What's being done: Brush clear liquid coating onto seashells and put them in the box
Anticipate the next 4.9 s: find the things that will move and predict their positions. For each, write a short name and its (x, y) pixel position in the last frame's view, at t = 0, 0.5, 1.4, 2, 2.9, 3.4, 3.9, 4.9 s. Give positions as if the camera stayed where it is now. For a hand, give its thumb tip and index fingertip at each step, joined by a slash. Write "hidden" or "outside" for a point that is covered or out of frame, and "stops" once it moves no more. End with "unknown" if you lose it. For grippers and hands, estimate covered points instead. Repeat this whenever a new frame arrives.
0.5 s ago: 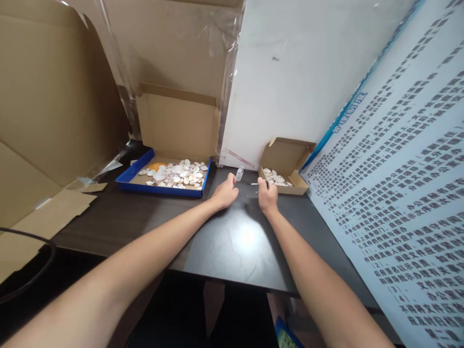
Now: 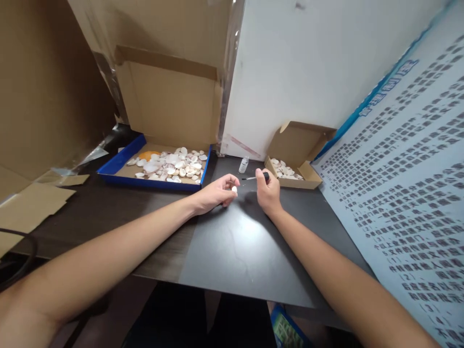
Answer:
black-capped applicator brush: (260, 177) (251, 184) (249, 185) stops
right hand: (259, 169)/(264, 184) (247, 178)/(256, 191) (245, 180)/(254, 191) (246, 179)/(256, 191) (246, 179)/(253, 191) (246, 180)/(251, 190) (245, 179)/(250, 188) (244, 183)/(247, 185)

